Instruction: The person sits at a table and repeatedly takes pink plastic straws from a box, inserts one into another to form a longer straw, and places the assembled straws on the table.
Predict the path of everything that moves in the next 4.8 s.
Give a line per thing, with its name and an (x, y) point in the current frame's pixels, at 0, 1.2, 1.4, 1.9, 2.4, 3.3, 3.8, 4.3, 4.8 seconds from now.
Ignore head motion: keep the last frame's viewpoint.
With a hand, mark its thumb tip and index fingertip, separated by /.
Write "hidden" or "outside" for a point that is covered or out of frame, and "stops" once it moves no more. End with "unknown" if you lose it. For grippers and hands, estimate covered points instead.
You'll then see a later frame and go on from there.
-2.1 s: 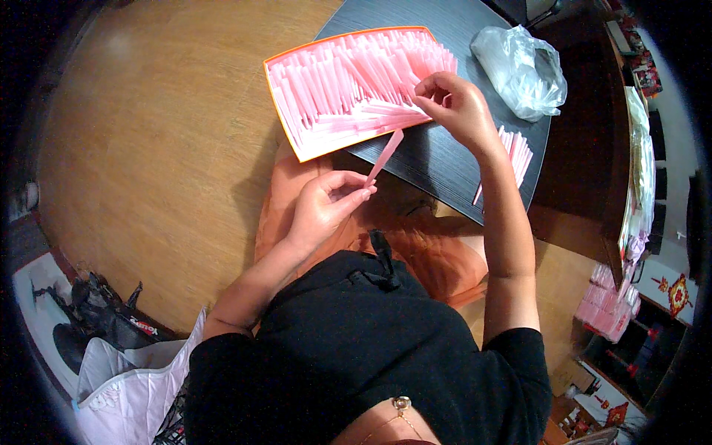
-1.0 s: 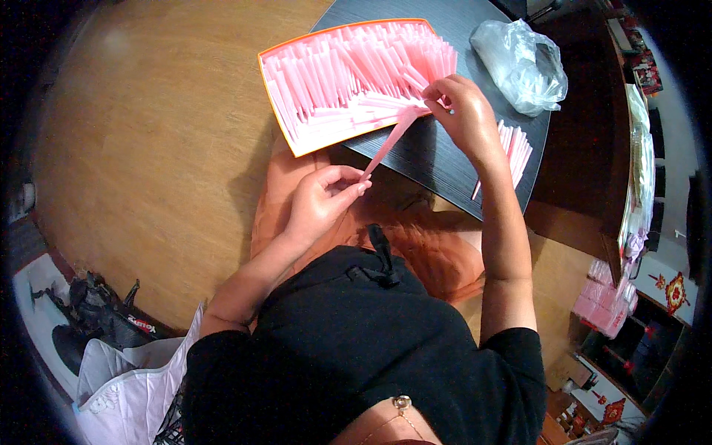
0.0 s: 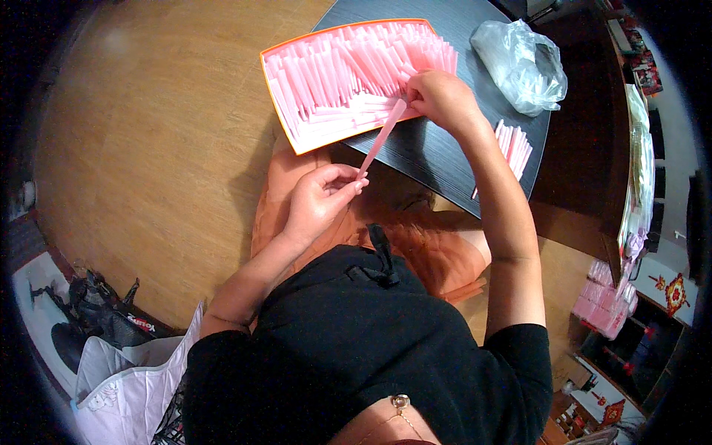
pink tapered straw: (375, 150) (395, 165) (397, 167) (403, 172) (416, 173) (430, 165) (439, 191) (443, 204) (462, 203)
pink tapered straw: (384, 133) (404, 146) (406, 148) (410, 153) (415, 158) (419, 155) (432, 177) (435, 187) (453, 187)
pink tapered straw: (407, 85) (467, 80) (468, 84) (434, 135) (431, 144) (431, 144) (448, 167) (451, 178) (468, 181)
small clear plastic tube: hidden hidden hidden hidden hidden (533, 56) (528, 140) (515, 165) (492, 167)
left hand: (359, 185)/(362, 174) (368, 195)/(371, 186) (368, 197)/(372, 188) (371, 198)/(373, 191) (376, 201)/(378, 194) (381, 200)/(384, 191) (383, 212)/(387, 204) (385, 218)/(389, 211) (406, 215)/(406, 206)
right hand: (416, 100)/(419, 96) (458, 101)/(450, 101) (459, 105)/(452, 107) (464, 123)/(456, 104) (464, 145)/(466, 107) (538, 78)/(538, 76) (551, 142)/(544, 135) (545, 169)/(541, 160) (543, 192)/(540, 170)

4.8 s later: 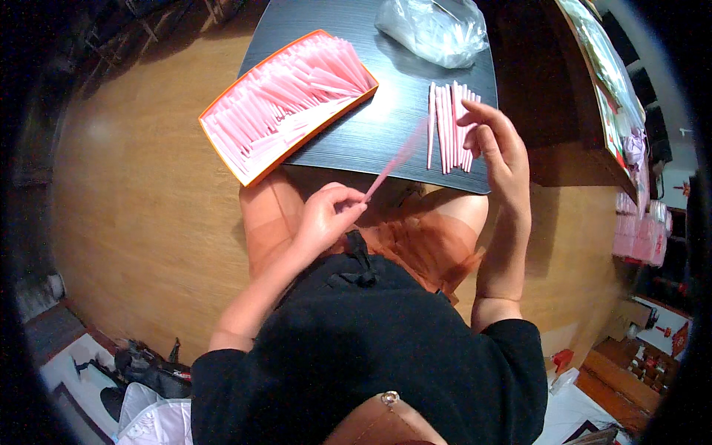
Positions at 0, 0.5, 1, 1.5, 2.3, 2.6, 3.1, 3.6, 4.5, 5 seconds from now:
pink tapered straw: (385, 174) (419, 135) (409, 123) stops
pink tapered straw: (393, 165) (420, 125) (414, 123) stops
pink tapered straw: (404, 152) (422, 112) (417, 109) stops
small clear plastic tube: (421, 129) (423, 94) (423, 93) (423, 93) hidden hidden hidden hidden hidden hidden
pink tapered straw: hidden hidden hidden hidden hidden (338, 80) (313, 110) (306, 121) (302, 127) (313, 139)
pink tapered straw: hidden hidden hidden hidden hidden hidden (316, 108) (309, 120) (306, 125) (317, 138)
pink tapered straw: hidden hidden hidden hidden hidden hidden (319, 107) (313, 119) (316, 123) (323, 137)
left hand: (363, 208)/(363, 200) (409, 164)/(401, 156) (410, 170)/(400, 144) (409, 169)/(400, 147) (351, 182)/(350, 176) (342, 182)/(342, 178) (284, 138)/(307, 128) (305, 151)/(321, 151) (308, 161)/(320, 162) (315, 171)/(322, 172)
right hand: (477, 128)/(466, 107) (468, 179)/(458, 165) (455, 117)/(447, 98) (441, 86)/(425, 70) (332, 87)/(340, 73) (334, 80)/(342, 73) (310, 79)/(312, 89) (310, 99)/(302, 104) (323, 102)/(323, 99) (328, 109)/(332, 99)

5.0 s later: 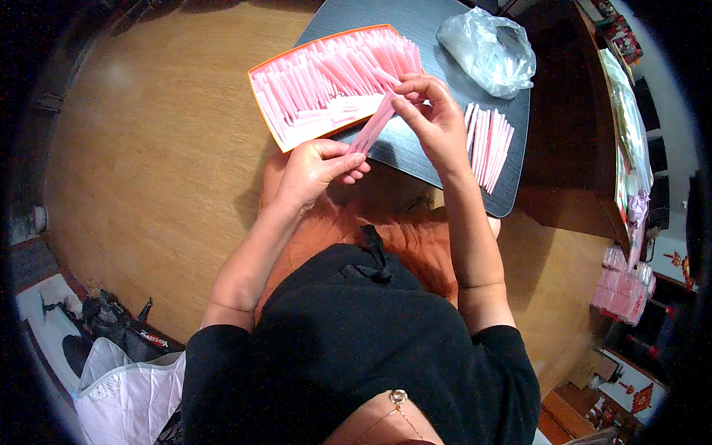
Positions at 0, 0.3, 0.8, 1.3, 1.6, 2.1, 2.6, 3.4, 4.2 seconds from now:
pink tapered straw: (369, 125) (370, 128) (370, 132) (376, 139) (374, 137) (371, 138) (368, 134) (383, 165) (372, 157)
pink tapered straw: (374, 125) (374, 129) (373, 132) (381, 140) (381, 137) (378, 138) (375, 134) (387, 166) (385, 151)
pink tapered straw: (379, 126) (380, 130) (376, 133) (386, 141) (389, 140) (386, 140) (388, 135) (448, 102) (395, 127)
left hand: (361, 156)/(365, 159) (361, 158)/(365, 162) (358, 159)/(362, 160) (368, 171)/(372, 174) (370, 169)/(374, 173) (367, 172)/(376, 178) (365, 170)/(376, 176) (372, 196)/(377, 198) (370, 191)/(378, 195)
right hand: (397, 101)/(401, 92) (403, 97)/(407, 91) (389, 114)/(395, 93) (433, 90)/(424, 83) (395, 124)/(391, 120) (412, 118)/(398, 116) (380, 168)/(379, 163) (421, 134)/(421, 126) (386, 182)/(383, 166)

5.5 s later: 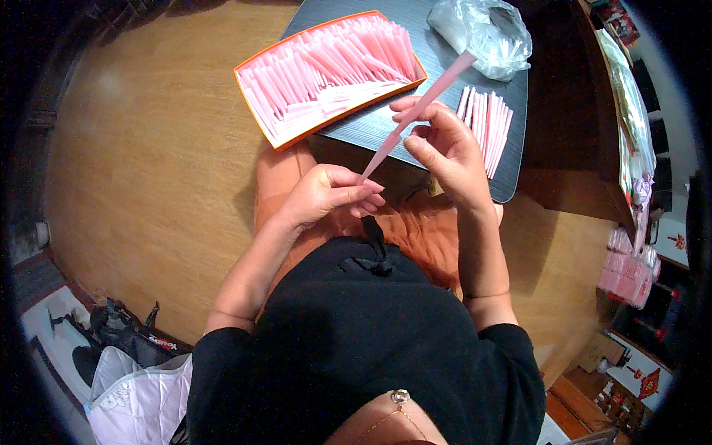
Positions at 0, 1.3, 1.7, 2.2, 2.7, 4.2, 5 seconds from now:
pink tapered straw: (379, 157) (364, 159) (366, 159) (368, 157) (367, 159) (370, 155) (381, 163)
pink tapered straw: (414, 113) (380, 136) (378, 140) (381, 139) (380, 141) (378, 140) (390, 149)
pink tapered straw: (443, 83) (395, 115) (393, 118) (395, 119) (394, 119) (385, 126) (400, 136)
pink tapered straw: hidden (400, 51) (452, 41) (449, 53) (419, 84) (396, 107) (415, 118)
left hand: (369, 188)/(380, 190) (351, 188)/(362, 187) (354, 191)/(363, 190) (355, 192)/(365, 189) (356, 190)/(366, 190) (363, 187)/(374, 189) (369, 192)/(380, 194)
right hand: (407, 141)/(404, 118) (395, 54)/(405, 54) (442, 49)/(434, 47) (437, 69)/(432, 67) (445, 70)/(436, 32) (482, 49)/(481, 43) (490, 79)/(492, 60)

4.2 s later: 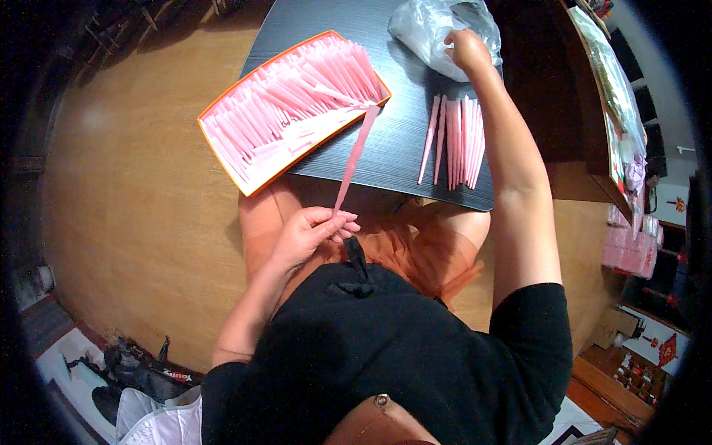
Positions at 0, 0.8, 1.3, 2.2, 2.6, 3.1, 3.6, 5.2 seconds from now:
orange box of pink straws: (291, 108) (291, 108) (291, 108) (291, 108) (291, 108) (291, 108) (292, 108) (279, 121)
pink tapered straw: (345, 184) (356, 193) (365, 201) (382, 199) (419, 174) (426, 155) stops
pink tapered straw: (350, 168) (364, 178) (375, 187) (391, 185) (425, 165) (429, 145) stops
pink tapered straw: (356, 152) (372, 163) (384, 171) (399, 170) (429, 153) (431, 134) stops
pink tapered straw: (364, 131) (385, 142) (397, 154) (407, 154) (434, 140) (433, 123) stops
small clear plastic tube: hidden (457, 79) (422, 125) (420, 126) (440, 113) (437, 106) hidden hidden
left hand: (341, 219)/(352, 218) (347, 224)/(359, 222) (351, 232)/(362, 228) (373, 228)/(382, 230) (416, 204)/(421, 217) (399, 201)/(405, 211) (370, 197)/(380, 202) (328, 197)/(324, 181)
right hand: (452, 50)/(449, 43) (456, 91)/(456, 67) (443, 114)/(473, 68) (450, 161)/(450, 131) (417, 183)/(424, 157) (460, 151)/(467, 140) (388, 115)/(390, 108) (334, 191)/(333, 163)

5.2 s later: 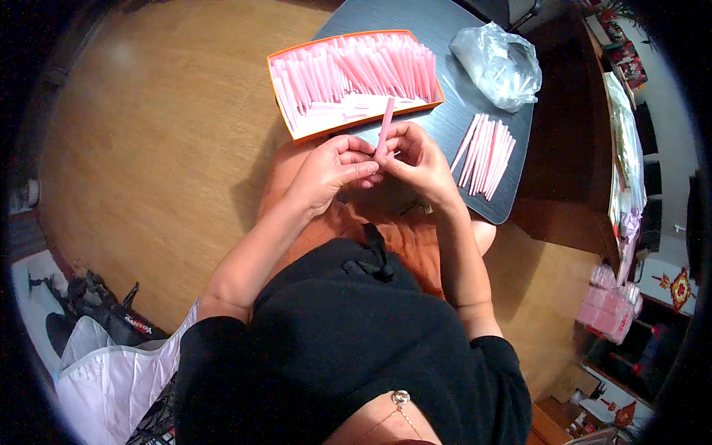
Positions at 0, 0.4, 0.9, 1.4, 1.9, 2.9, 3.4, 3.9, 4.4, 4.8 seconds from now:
pink tapered straw: (385, 129) (378, 164) (357, 145) (360, 126) (360, 130) (363, 138) (373, 141) (373, 143) (362, 137) (360, 135)
pink tapered straw: hidden hidden hidden hidden hidden (406, 103) (415, 76) (402, 96) (372, 122) (370, 118)
left hand: (374, 163)/(371, 150) (362, 196)/(367, 187) (348, 179)/(352, 172) (351, 158)/(355, 151) (352, 160)/(355, 155) (349, 163)/(351, 155) (353, 168)/(355, 161) (353, 168)/(356, 162) (347, 164)/(347, 156) (344, 162)/(345, 155)
right hand: (382, 158)/(386, 135) (430, 113)/(430, 104) (427, 121)/(424, 118) (410, 115)/(414, 109) (409, 116)/(410, 107) (406, 103)/(409, 84) (401, 106)/(408, 85) (395, 119)/(400, 98) (409, 113)/(411, 109) (399, 116)/(401, 109)

